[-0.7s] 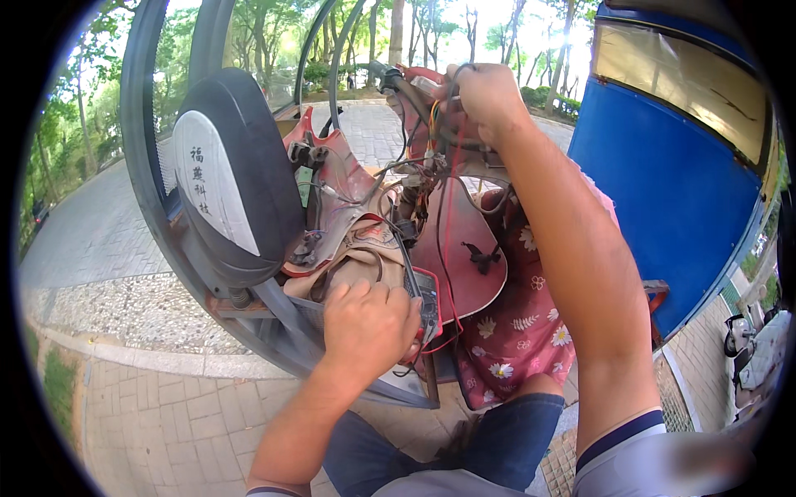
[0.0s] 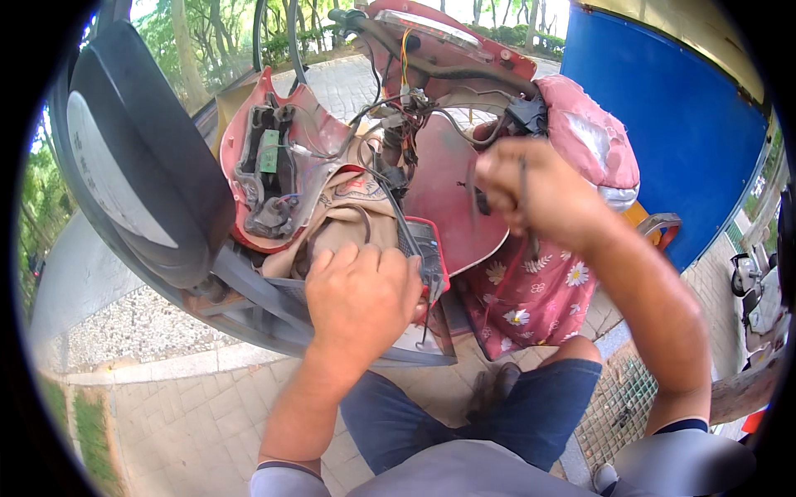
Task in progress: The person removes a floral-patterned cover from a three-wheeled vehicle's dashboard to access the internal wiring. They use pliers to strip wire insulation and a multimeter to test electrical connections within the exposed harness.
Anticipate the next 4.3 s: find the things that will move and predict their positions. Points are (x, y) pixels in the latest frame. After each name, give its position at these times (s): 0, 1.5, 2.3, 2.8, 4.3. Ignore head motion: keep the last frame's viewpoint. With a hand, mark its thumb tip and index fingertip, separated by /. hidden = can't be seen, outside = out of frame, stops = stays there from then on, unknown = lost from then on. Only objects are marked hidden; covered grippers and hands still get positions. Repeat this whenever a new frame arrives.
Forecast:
red multimeter with test leads: (427, 257) (466, 243) (728, 324) hidden hidden
left hand: (413, 265)/(391, 278) (396, 255)/(375, 273) (398, 256)/(375, 278) (384, 256)/(363, 277) (396, 265)/(379, 284)
right hand: (481, 159)/(489, 179) (485, 265)/(463, 249) (713, 367)/(729, 336) (534, 476)/(547, 474) (473, 318)/(471, 300)

